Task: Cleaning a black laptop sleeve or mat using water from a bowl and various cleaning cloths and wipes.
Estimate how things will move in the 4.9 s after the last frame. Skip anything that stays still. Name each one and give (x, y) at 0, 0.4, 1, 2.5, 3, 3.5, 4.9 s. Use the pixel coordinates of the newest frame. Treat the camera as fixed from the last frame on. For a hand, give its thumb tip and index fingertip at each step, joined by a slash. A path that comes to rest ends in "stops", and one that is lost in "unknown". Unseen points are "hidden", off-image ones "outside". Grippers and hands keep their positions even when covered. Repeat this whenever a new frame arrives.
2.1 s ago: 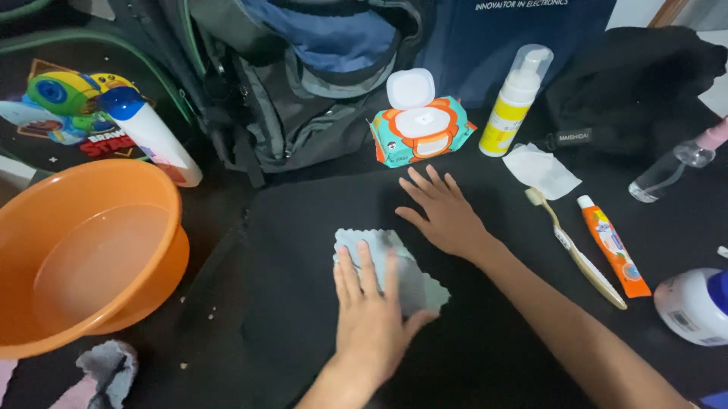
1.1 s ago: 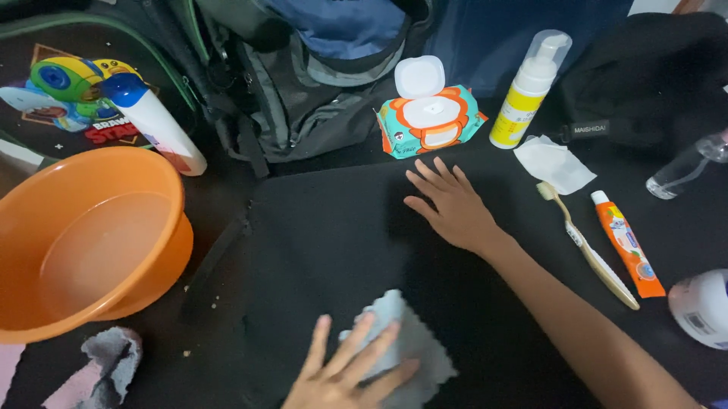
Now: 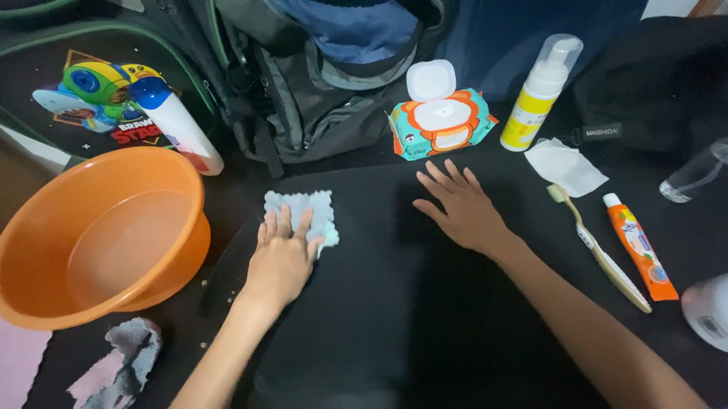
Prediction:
mint green and grey cleaning cloth: (301, 222) (306, 194) (365, 189) (327, 221) (421, 214) (355, 265) (484, 202)
left hand: (320, 238)/(308, 213) (323, 205)/(312, 187) (389, 204)/(376, 187) (309, 258)/(340, 209) (413, 247)/(428, 220) (327, 298)/(355, 270) (363, 277)/(352, 230)
right hand: (416, 202)/(417, 178) (416, 200)/(418, 177) (414, 197)/(422, 162) (494, 150)/(484, 127) (486, 151)/(468, 133) (489, 153)/(469, 138) (459, 204)/(459, 170)

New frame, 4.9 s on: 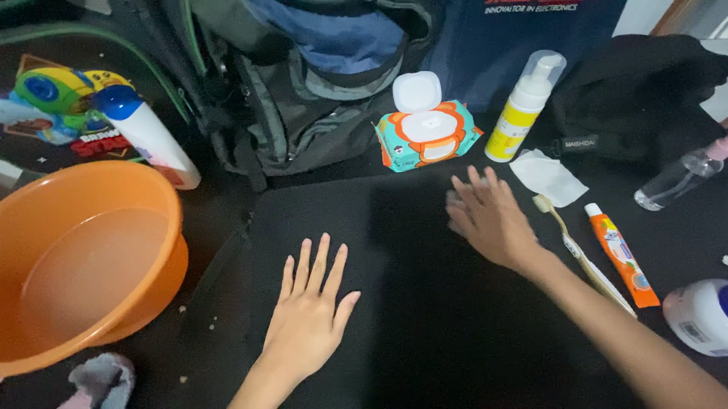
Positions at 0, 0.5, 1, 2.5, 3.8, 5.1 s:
mint green and grey cleaning cloth: (475, 214) (379, 214) (344, 213) (481, 339) (476, 256) (465, 318)
left hand: (359, 297)/(346, 247) (360, 293)/(335, 245) (357, 291)/(334, 246) (356, 292)/(333, 246) (303, 271)/(303, 236) (344, 274)/(321, 244)
right hand: (451, 216)/(450, 182) (365, 216)/(366, 212) (334, 224)/(327, 203) (466, 371)/(452, 309) (485, 279)/(463, 248) (448, 336)/(436, 289)

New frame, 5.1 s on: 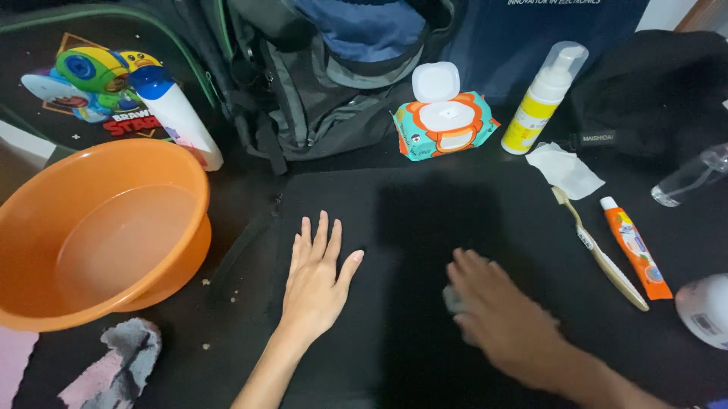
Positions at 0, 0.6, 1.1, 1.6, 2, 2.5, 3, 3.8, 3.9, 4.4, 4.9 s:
mint green and grey cleaning cloth: (475, 301) (409, 262) (432, 257) (409, 222) (408, 231) (424, 254) (440, 278) (398, 252) (397, 254) (393, 258) (313, 292)
left hand: (361, 251)/(339, 224) (360, 251)/(335, 218) (447, 297)/(445, 248) (379, 210)/(391, 207) (385, 213)/(386, 215) (401, 232)/(413, 237) (414, 271)/(419, 252) (454, 285)/(445, 245) (451, 283)/(444, 250) (419, 264)/(431, 240) (354, 280)/(340, 238)
right hand: (458, 318)/(448, 272) (441, 234)/(446, 178) (441, 217)/(442, 183) (443, 242)/(431, 200) (458, 218)/(451, 235) (454, 248)/(448, 246) (469, 249)/(484, 240) (459, 215)/(459, 185) (456, 218)/(454, 191) stops

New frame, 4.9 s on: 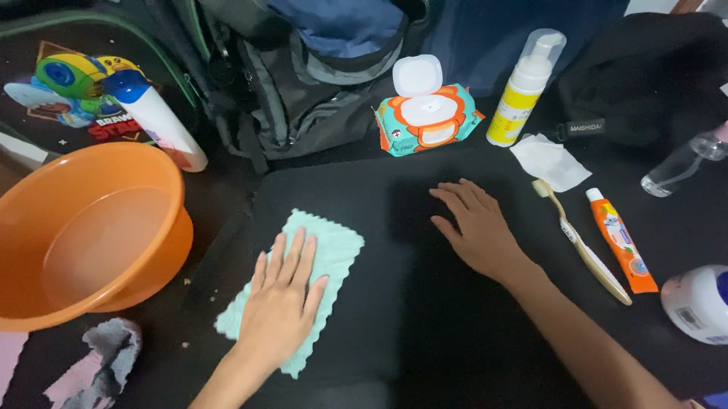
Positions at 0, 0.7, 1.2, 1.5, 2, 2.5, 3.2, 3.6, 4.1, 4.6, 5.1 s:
mint green and grey cleaning cloth: (291, 291) (286, 227) (284, 280) (288, 334) (294, 225) (356, 209) (297, 219) (301, 321) (410, 307) (385, 309) (443, 293)
left hand: (330, 279)/(318, 237) (321, 211)/(308, 182) (325, 264)/(304, 224) (334, 323)/(310, 273) (330, 210)/(307, 183) (395, 198)/(372, 170) (337, 213)/(322, 180) (345, 315)/(337, 260) (462, 314)/(449, 258) (431, 318)/(426, 263) (493, 304)/(488, 253)
right hand: (437, 219)/(432, 191) (434, 216)/(433, 195) (435, 219)/(432, 195) (436, 224)/(431, 197) (436, 215)/(436, 195) (436, 215)/(434, 192) (441, 210)/(434, 194) (444, 212)/(435, 193) (445, 212)/(436, 194) (471, 189)/(454, 180) (537, 165)/(489, 153)

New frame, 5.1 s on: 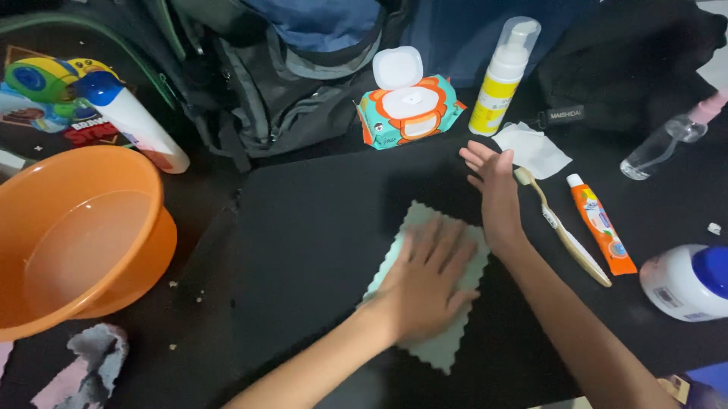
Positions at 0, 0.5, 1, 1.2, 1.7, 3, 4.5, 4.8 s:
mint green and grey cleaning cloth: (428, 284) (336, 209) (368, 305) (362, 309) (479, 283) (480, 196) (405, 299) (397, 309)
left hand: (476, 292)/(471, 243) (372, 205)/(366, 173) (383, 286)/(376, 230) (308, 286)/(294, 238) (313, 299)/(290, 256) (315, 294)/(291, 254) (508, 400)/(466, 260) outside/(417, 260)
right hand: (513, 153)/(469, 143) (515, 149)/(474, 143) (465, 164)/(451, 151) (388, 246)/(387, 212) (452, 286)/(453, 242) (454, 203)/(469, 161) unknown

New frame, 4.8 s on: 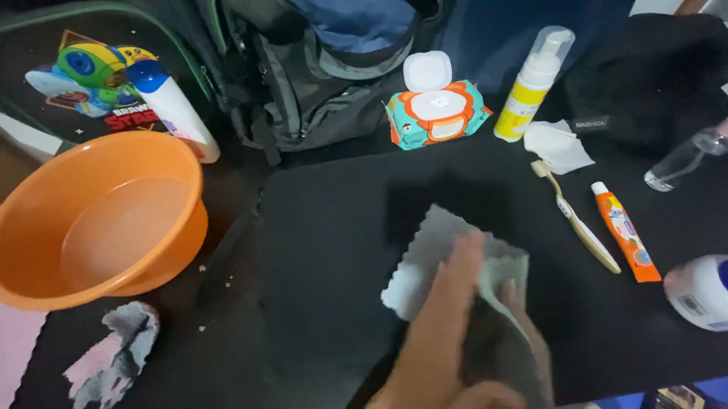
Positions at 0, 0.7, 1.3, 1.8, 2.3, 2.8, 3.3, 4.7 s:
mint green and grey cleaning cloth: (466, 284) (453, 213) (497, 189) (309, 275) (400, 289) (347, 249) (298, 227) (324, 320)
left hand: (522, 382)/(470, 247) (371, 349)/(314, 288) (378, 347)/(322, 287) (367, 367)/(288, 305) (395, 357)/(341, 281) (398, 270)/(372, 222) (327, 245)/(315, 209) (353, 367)/(351, 291)
right hand: (397, 324)/(434, 287) (432, 243)/(422, 194) (491, 221)/(485, 171) (298, 322)/(270, 289) (388, 273)/(370, 222) (420, 216)/(418, 176) (419, 215)/(421, 181) (420, 216)/(421, 181)

